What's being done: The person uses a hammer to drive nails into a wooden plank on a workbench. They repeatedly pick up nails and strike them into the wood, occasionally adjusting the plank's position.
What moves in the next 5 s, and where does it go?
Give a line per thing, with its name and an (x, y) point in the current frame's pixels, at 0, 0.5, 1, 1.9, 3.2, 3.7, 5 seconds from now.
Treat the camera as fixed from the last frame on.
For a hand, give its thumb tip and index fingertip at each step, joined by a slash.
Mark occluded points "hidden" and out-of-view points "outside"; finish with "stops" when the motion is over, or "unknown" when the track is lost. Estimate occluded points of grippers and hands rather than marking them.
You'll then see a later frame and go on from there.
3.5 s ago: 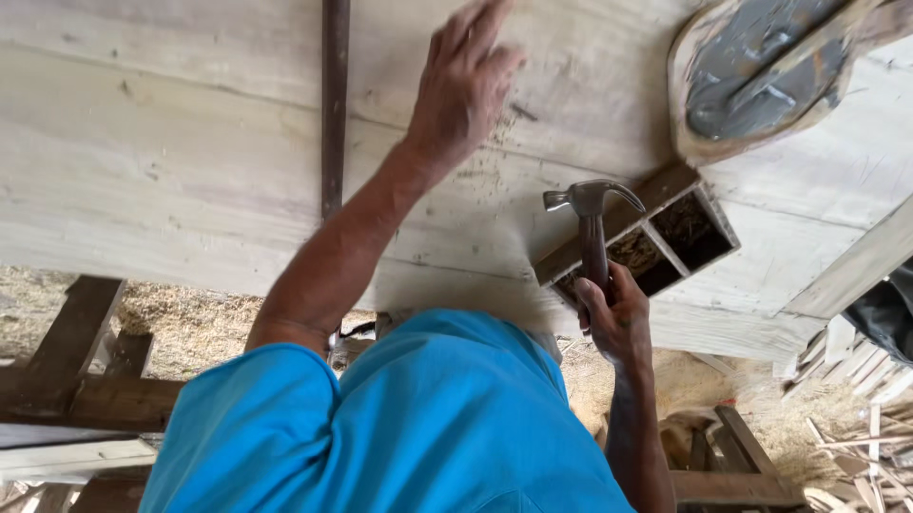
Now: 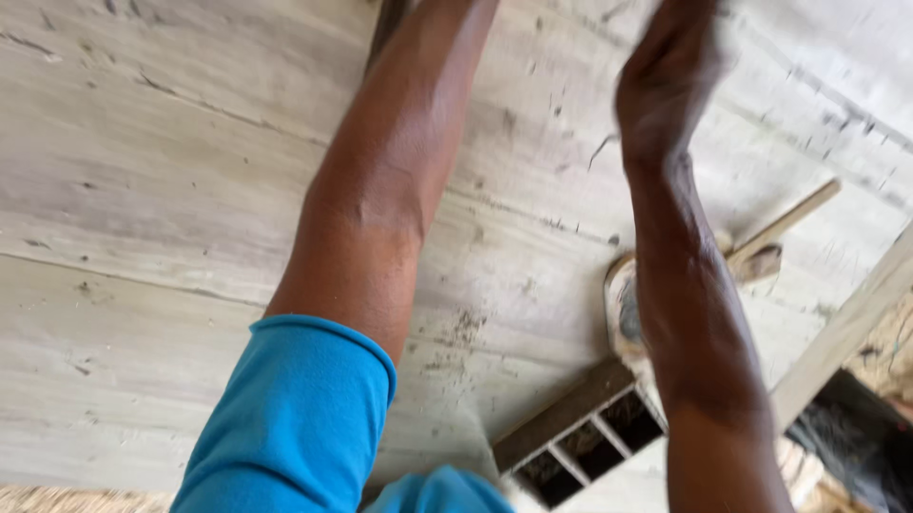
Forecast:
claw hammer: hidden (628, 44) (600, 224) (435, 470) (430, 477) stops
long pipe clamp with red jaw: (388, 29) (388, 29) (388, 29) (388, 29) (254, 479) outside outside
right hand: outside (643, 79)/(690, 25) (585, 306)/(597, 270) outside outside outside outside

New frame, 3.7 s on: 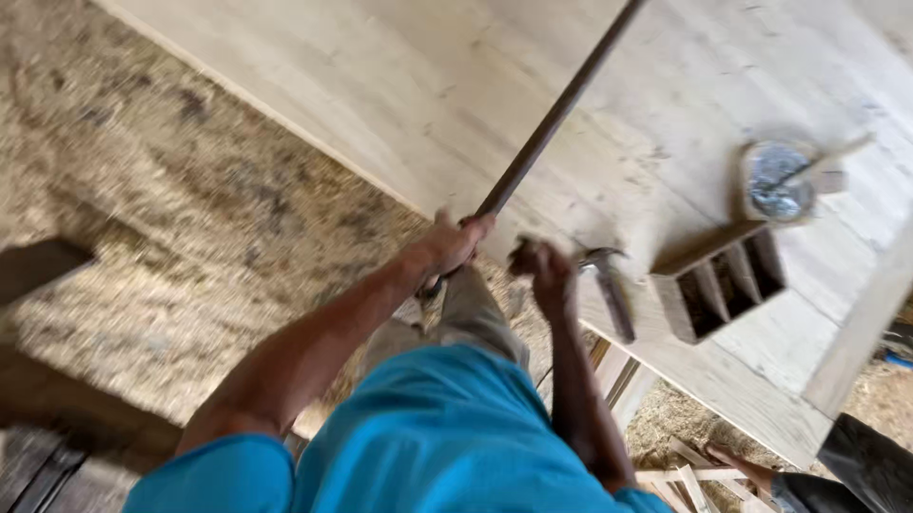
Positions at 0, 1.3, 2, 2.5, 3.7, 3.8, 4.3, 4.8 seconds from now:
long pipe clamp with red jaw: (553, 117) outside outside outside outside outside outside outside
left hand: (487, 223)/(447, 232) outside outside outside (91, 61)/(86, 72) (78, 41)/(79, 50) outside (114, 138)/(129, 135)
right hand: (540, 242)/(521, 238) outside outside (238, 10)/(241, 21) outside/(11, 15) outside/(28, 18) (95, 72)/(111, 73) (232, 193)/(231, 207)

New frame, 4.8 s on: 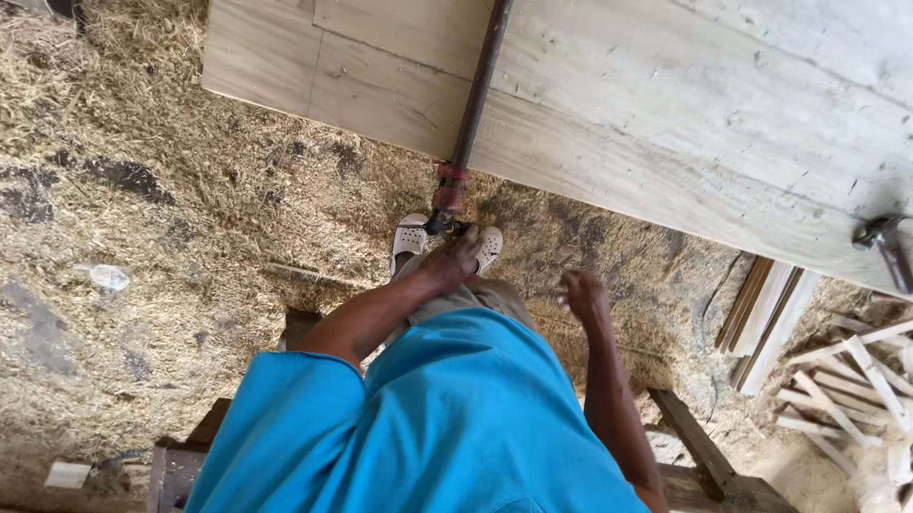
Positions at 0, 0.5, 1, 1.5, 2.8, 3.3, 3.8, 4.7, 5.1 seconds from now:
claw hammer: (890, 249) (890, 249) (890, 249) (890, 249) outside outside (856, 250) (344, 21) outside
long pipe clamp with red jaw: (481, 86) (484, 58) (489, 58) outside stops
wooden three-compartment nail box: outside outside outside outside outside outside (844, 164) outside outside
left hand: (469, 265)/(471, 256) (412, 160)/(432, 172) (537, 235)/(522, 228) (333, 175)/(298, 172) (682, 183)/(658, 168) (613, 242)/(592, 243) (443, 308)/(437, 305) (78, 339)/(89, 337) (1, 256)/(18, 258)
right hand: (568, 275)/(560, 284) (561, 299)/(560, 297) (556, 301)/(555, 298) (558, 335)/(555, 333) outside outside (829, 225)/(827, 228) (398, 56)/(406, 67) (299, 36)/(305, 49)

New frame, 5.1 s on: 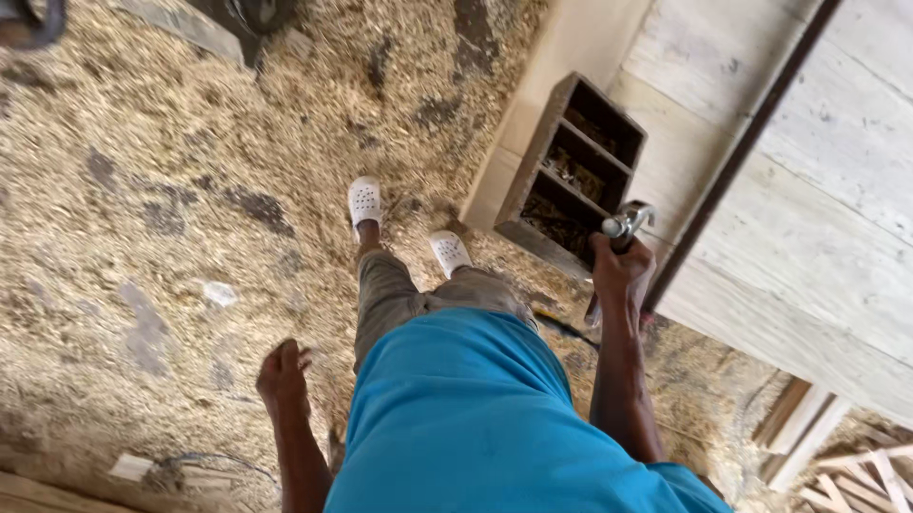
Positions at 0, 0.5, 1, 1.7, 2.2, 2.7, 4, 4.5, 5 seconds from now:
claw hammer: (619, 235) (629, 78) outside outside outside outside (719, 25) outside outside
wooden three-compartment nail box: (573, 174) (608, 84) outside outside outside outside (729, 14) stops
left hand: (291, 343)/(289, 339) (179, 25)/(177, 18) outside outside outside outside outside outside outside
right hand: (601, 239)/(601, 248) (602, 150)/(597, 159) (708, 27)/(706, 37) (699, 73)/(704, 83) outside (753, 21)/(748, 34) (635, 82)/(623, 118) (734, 1)/(730, 35) outside

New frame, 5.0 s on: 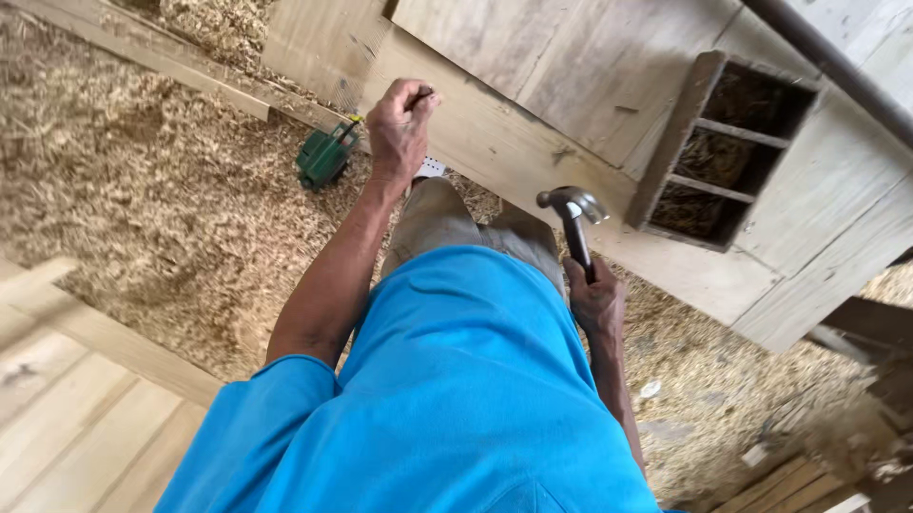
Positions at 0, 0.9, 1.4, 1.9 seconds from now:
claw hammer: (576, 239) (533, 63) (545, 65) (550, 79)
small bunch of nails: (422, 94) (493, 71) (497, 86) (499, 82)
left hand: (433, 92)/(429, 92) (502, 76)/(505, 72) (502, 91)/(504, 90) (509, 89)/(509, 86)
right hand: (568, 262)/(578, 275) (526, 151)/(532, 147) (546, 148)/(553, 147) (546, 157)/(546, 167)

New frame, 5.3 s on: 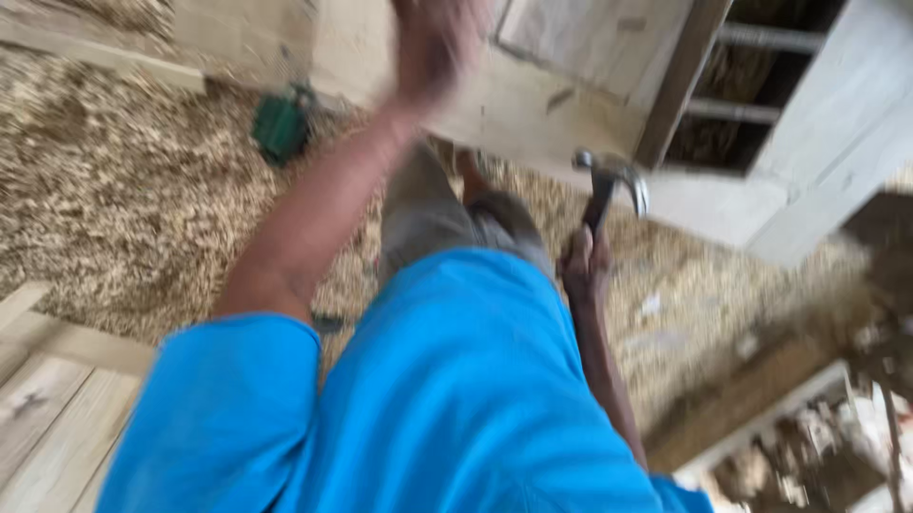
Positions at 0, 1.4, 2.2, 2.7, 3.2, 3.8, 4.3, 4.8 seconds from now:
claw hammer: (599, 202) (696, 201) (675, 208) (677, 212) (677, 214) (646, 217) (627, 152) (572, 58)
small bunch of nails: hidden (515, 103) (503, 124) (478, 131) (475, 71) (494, 8) (522, 18) (521, 14)
left hand: (502, 72)/(494, 50) (510, 113)/(518, 103) (506, 128)/(499, 122) (490, 132)/(478, 127) (484, 77)/(482, 74) (496, 14)/(501, 9) (528, 21)/(529, 20) (525, 27)/(521, 21)
right hand: (585, 227)/(572, 244) (677, 224)/(669, 238) (659, 226)/(641, 234) (660, 229)/(644, 237) (658, 231)/(640, 240) (624, 241)/(614, 246) (609, 195)/(639, 158) (560, 107)/(601, 48)

